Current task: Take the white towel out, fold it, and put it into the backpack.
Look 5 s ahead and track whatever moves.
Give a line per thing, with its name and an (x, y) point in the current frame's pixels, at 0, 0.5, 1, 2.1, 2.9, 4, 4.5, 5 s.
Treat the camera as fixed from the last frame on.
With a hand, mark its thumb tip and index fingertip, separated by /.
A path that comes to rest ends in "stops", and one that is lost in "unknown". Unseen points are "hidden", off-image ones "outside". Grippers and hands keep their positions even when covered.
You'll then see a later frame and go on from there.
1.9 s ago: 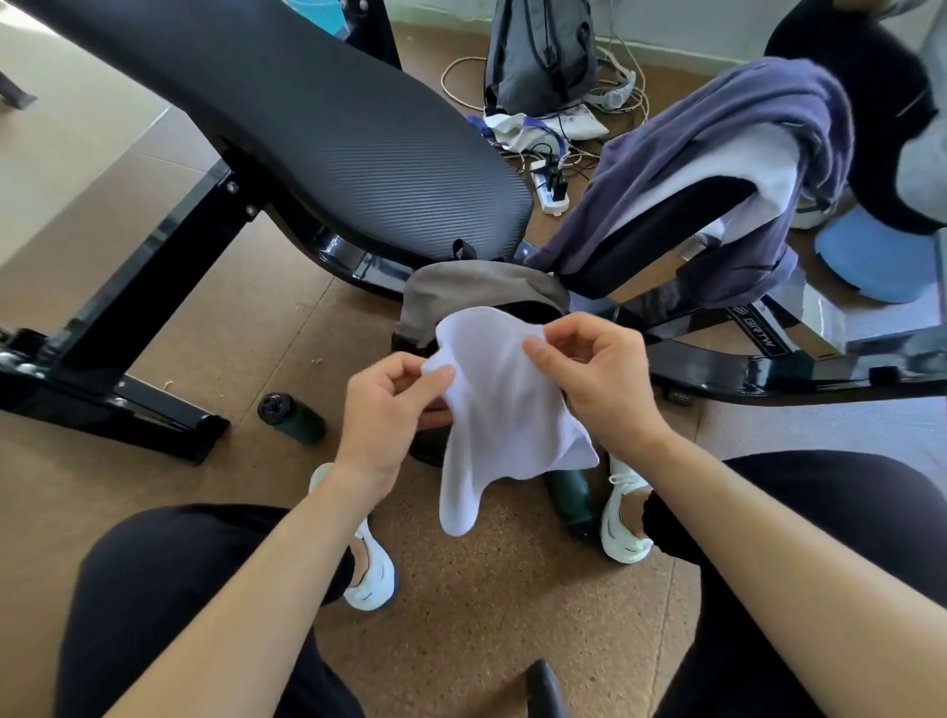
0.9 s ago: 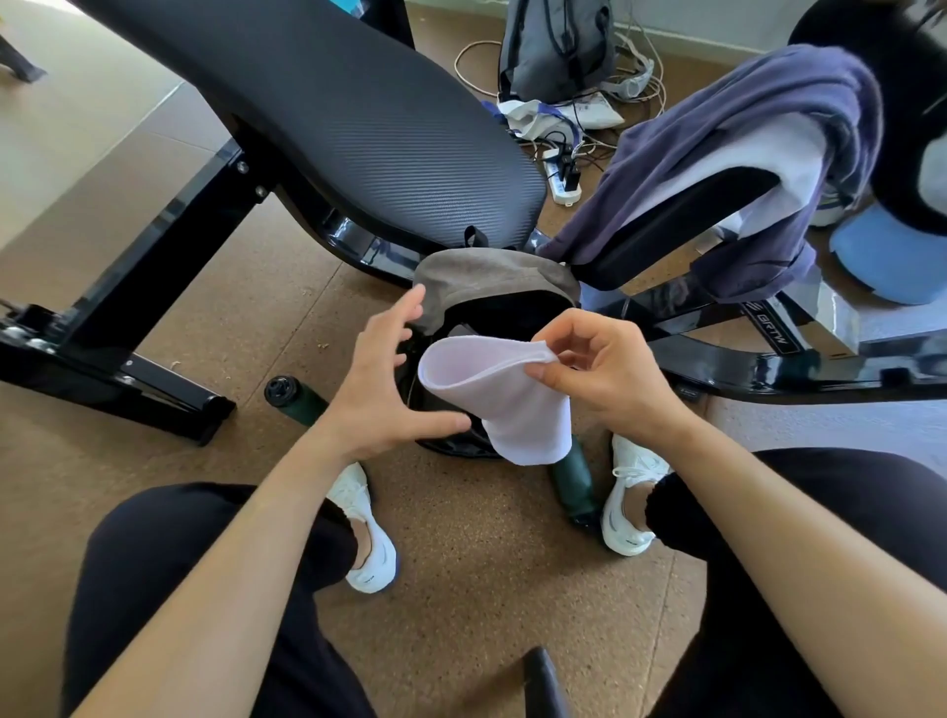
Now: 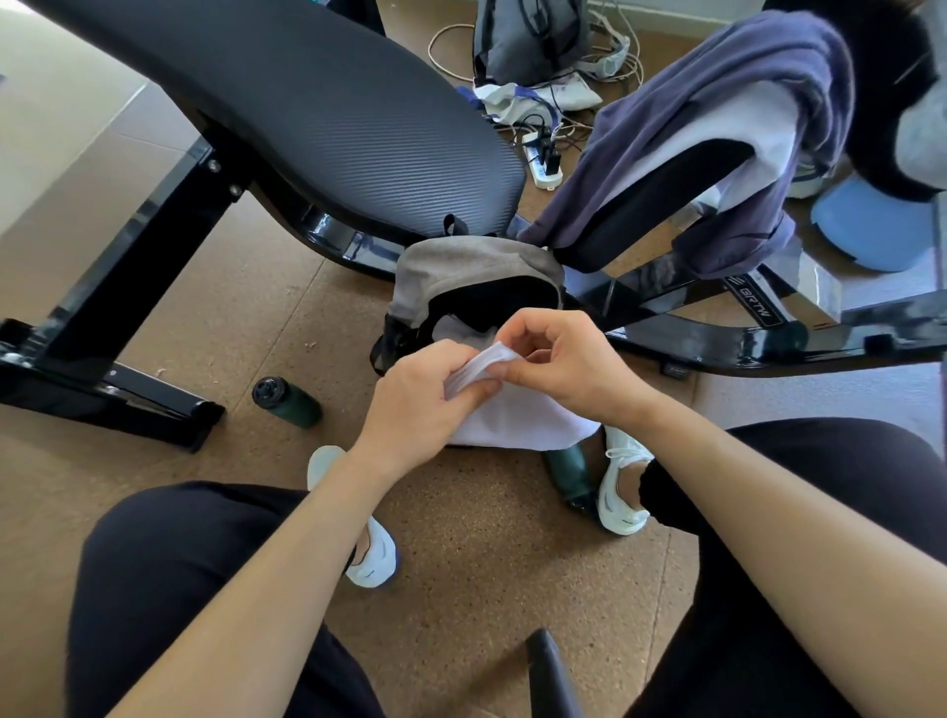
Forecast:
white towel: (511, 407) (457, 397) (423, 374) (474, 402) (477, 360) (481, 356) (494, 361) (469, 410)
left hand: (497, 379)/(485, 373) (418, 344)/(428, 333) (304, 326)/(304, 358) (459, 356)/(470, 356) (419, 328)/(444, 352) (477, 393)/(452, 336) (484, 364)/(446, 303) (493, 413)/(477, 363)
right hand: (490, 370)/(500, 356) (500, 426)/(524, 412) (533, 377)/(535, 380) (467, 345)/(471, 354) (514, 320)/(491, 317) (497, 329)/(474, 338) (513, 310)/(490, 333) (481, 356)/(486, 365)

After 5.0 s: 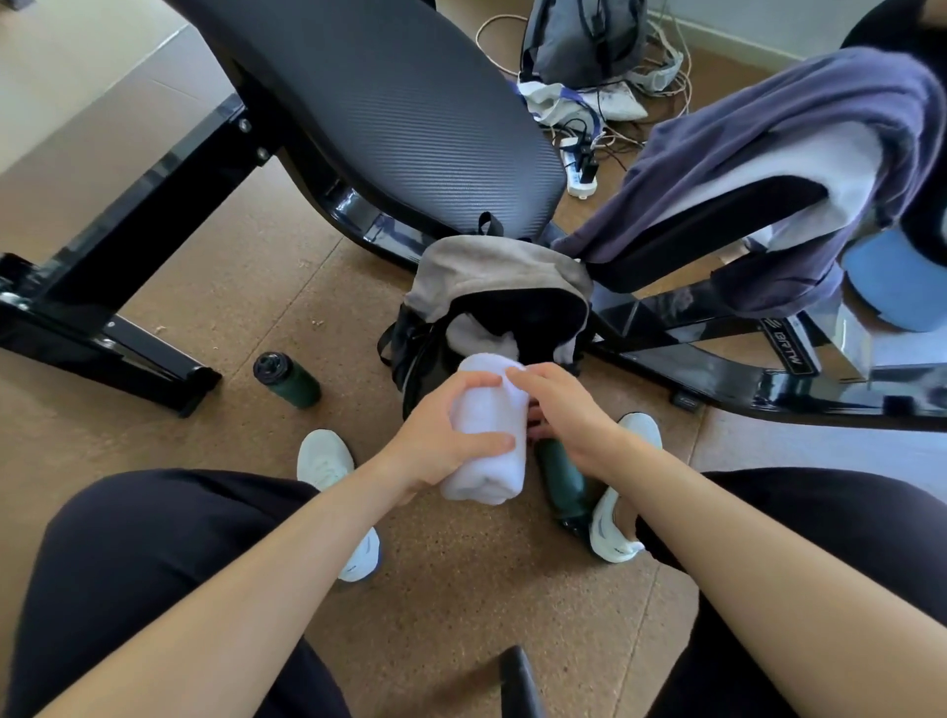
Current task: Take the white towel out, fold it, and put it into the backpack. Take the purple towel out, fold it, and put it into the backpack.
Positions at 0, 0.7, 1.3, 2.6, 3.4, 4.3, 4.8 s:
white towel: (488, 425) (488, 350) (487, 339) stops
purple towel: (747, 133) (747, 133) (747, 133) (747, 133) (807, 114) (603, 227) (510, 377)
left hand: (514, 433)/(502, 376) (511, 325)/(471, 317) (494, 321)/(463, 320) (506, 343)/(512, 332) (744, 132)/(740, 126) (673, 85)/(689, 129) (517, 310)/(523, 295)
right hand: (506, 369)/(508, 377) (562, 291)/(546, 244) (560, 275)/(535, 229) (556, 299)/(541, 276) (807, 180)/(845, 162) (670, 204)/(679, 157) (548, 335)/(555, 332)

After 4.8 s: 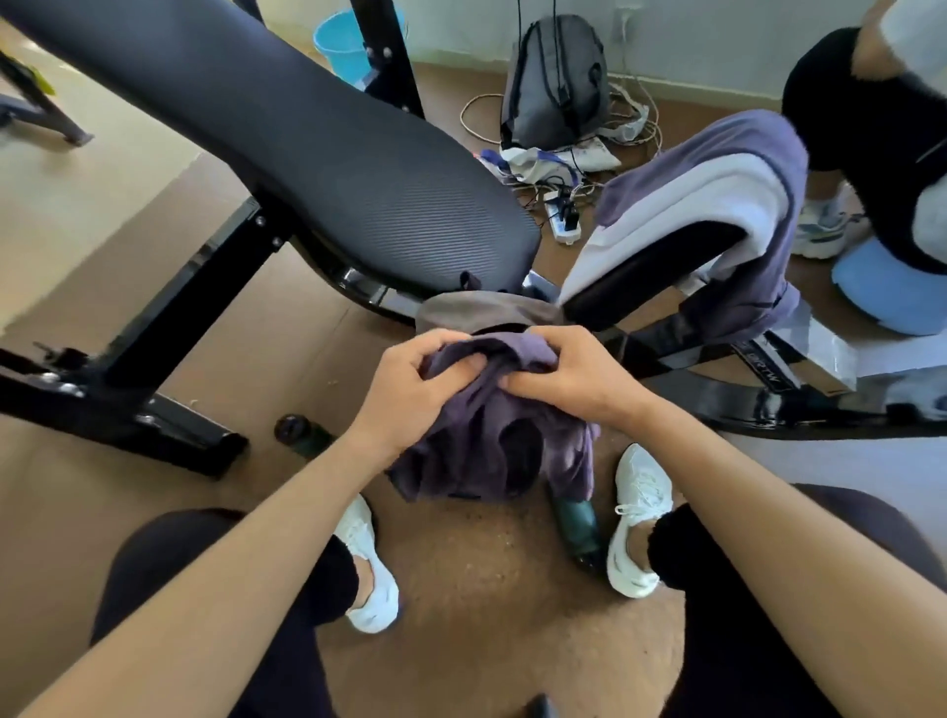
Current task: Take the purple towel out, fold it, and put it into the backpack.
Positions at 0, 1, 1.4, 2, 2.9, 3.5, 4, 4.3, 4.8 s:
purple towel: (491, 417) (459, 445) (501, 429) (525, 437) (539, 424) (488, 481) (517, 473) (507, 482) (511, 489)
left hand: (476, 360)/(481, 347) (406, 411)/(395, 445) (442, 438)/(449, 454) (448, 471)/(444, 491) (459, 492)/(452, 500) (473, 447)/(479, 450) (460, 435)/(481, 439) (460, 430)/(480, 435) (462, 476)/(445, 481)
right hand: (504, 379)/(512, 376) (523, 411)/(517, 413) (508, 353)/(502, 370) (567, 325)/(569, 331) (569, 349)/(573, 365) (504, 417)/(508, 410) (471, 464)/(466, 444) (472, 470)/(472, 449) (502, 440)/(496, 438)

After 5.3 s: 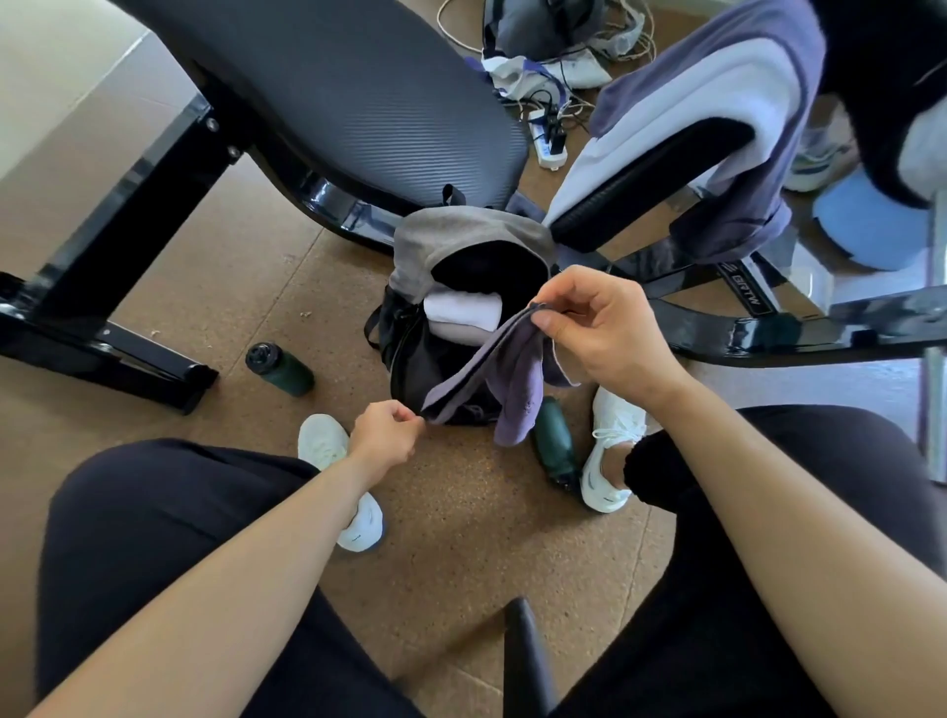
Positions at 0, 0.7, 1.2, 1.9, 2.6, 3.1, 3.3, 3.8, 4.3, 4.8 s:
purple towel: (503, 370) (531, 383) (535, 366) (474, 338) (576, 365) (553, 390) (542, 371) (499, 316) (488, 356) (486, 377)
left hand: (420, 419)/(418, 425) (502, 421)/(495, 408) (473, 405)/(471, 397) (334, 300)/(352, 288) (490, 374)/(485, 325) (458, 423)/(467, 427) (432, 393)/(446, 399) (382, 309)/(398, 299) (394, 308)/(389, 311) (487, 344)/(487, 345)
right hand: (538, 317)/(540, 311) (569, 309)/(571, 303) (589, 296)/(594, 290) (618, 276)/(607, 269) (584, 310)/(566, 309) (589, 306)/(577, 303) (630, 279)/(616, 274) (622, 285)/(622, 278) (580, 289)/(589, 289) (502, 335)/(503, 330)

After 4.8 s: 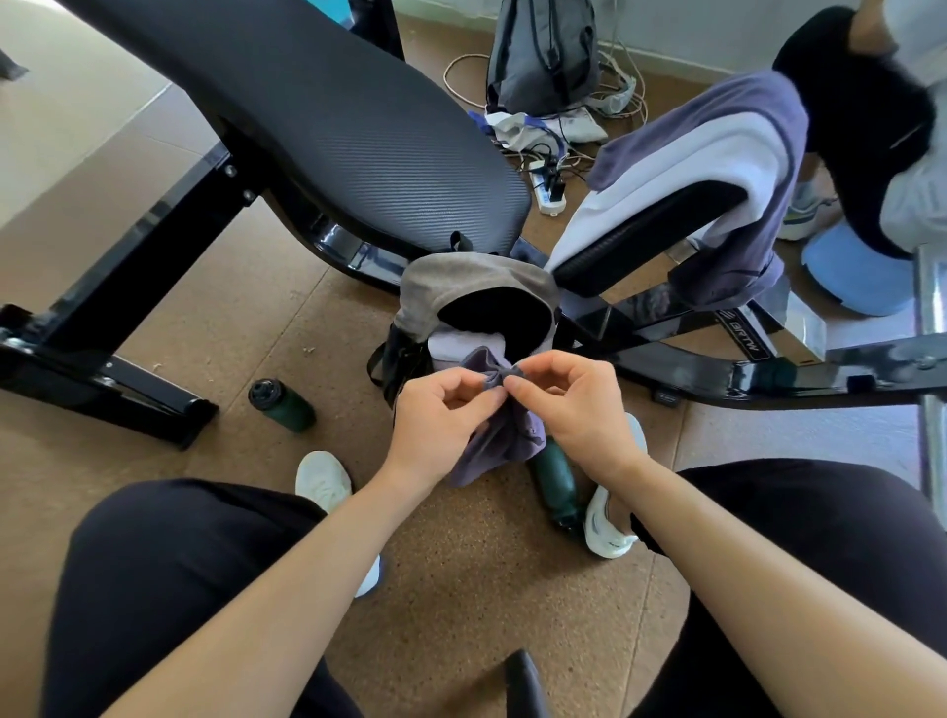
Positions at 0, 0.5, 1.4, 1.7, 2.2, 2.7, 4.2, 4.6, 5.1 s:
purple towel: (496, 422) (502, 430) (485, 381) (484, 389) (525, 434) (459, 417) (486, 405) (498, 383) (492, 373)
left hand: (498, 389)/(497, 390) (475, 402)/(503, 379) (449, 356)/(449, 344) (445, 361)/(442, 354) (514, 403)/(502, 390) (429, 340)/(432, 342) (454, 362)/(460, 366) (453, 349)/(486, 366) (417, 336)/(461, 349)
right hand: (512, 381)/(513, 376) (512, 388)/(514, 371) (551, 355)/(556, 348) (542, 360)/(543, 351) (504, 384)/(507, 375) (511, 472)/(518, 457) (515, 339)/(516, 357) (465, 390)/(484, 359) (523, 327)/(505, 332)

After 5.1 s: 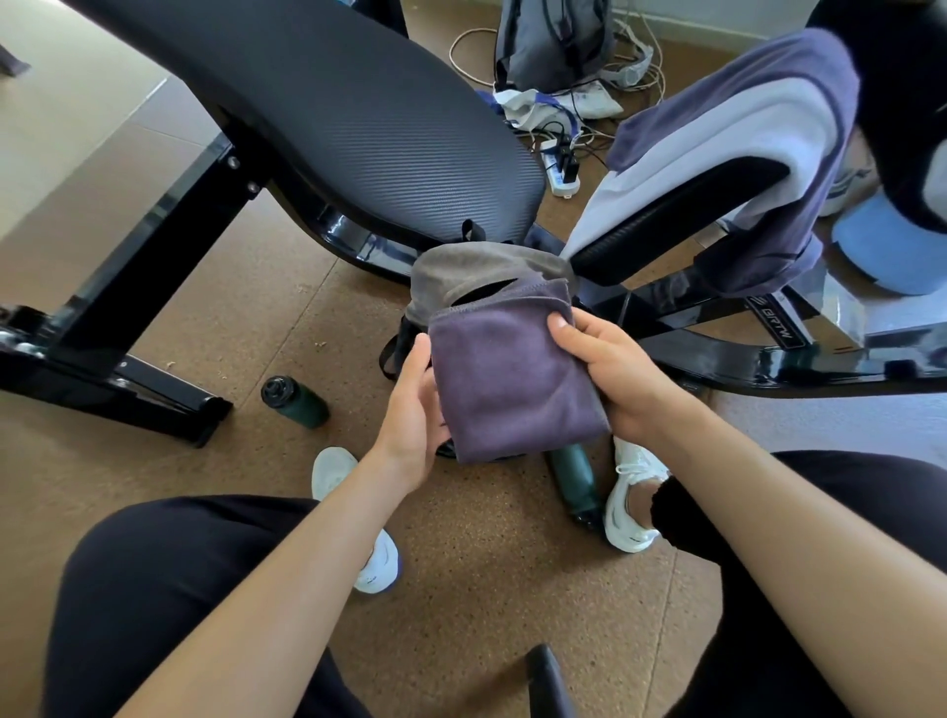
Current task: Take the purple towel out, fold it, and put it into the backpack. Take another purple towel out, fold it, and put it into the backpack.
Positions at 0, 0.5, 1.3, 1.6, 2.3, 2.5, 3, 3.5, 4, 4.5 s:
purple towel: (511, 373) (509, 412) (528, 366) (507, 380) (452, 405) (462, 375) (506, 300) (501, 315) (490, 300) hidden
left hand: (431, 336)/(477, 346) (509, 412)/(460, 378) (511, 425)/(514, 363) (492, 376)/(479, 352) (474, 415)/(464, 375) (473, 410)/(473, 360) (484, 347)/(511, 326) (480, 341)/(496, 336) (491, 373)/(504, 362) (601, 227)/(614, 214)
right hand: (544, 324)/(523, 329) (519, 372)/(532, 383) (534, 344)/(531, 345) (526, 368)/(511, 345) (524, 350)/(522, 317) (534, 316)/(530, 278) (546, 268)/(529, 246) (544, 258)/(517, 227) (539, 276)/(530, 247) (738, 158)/(748, 151)

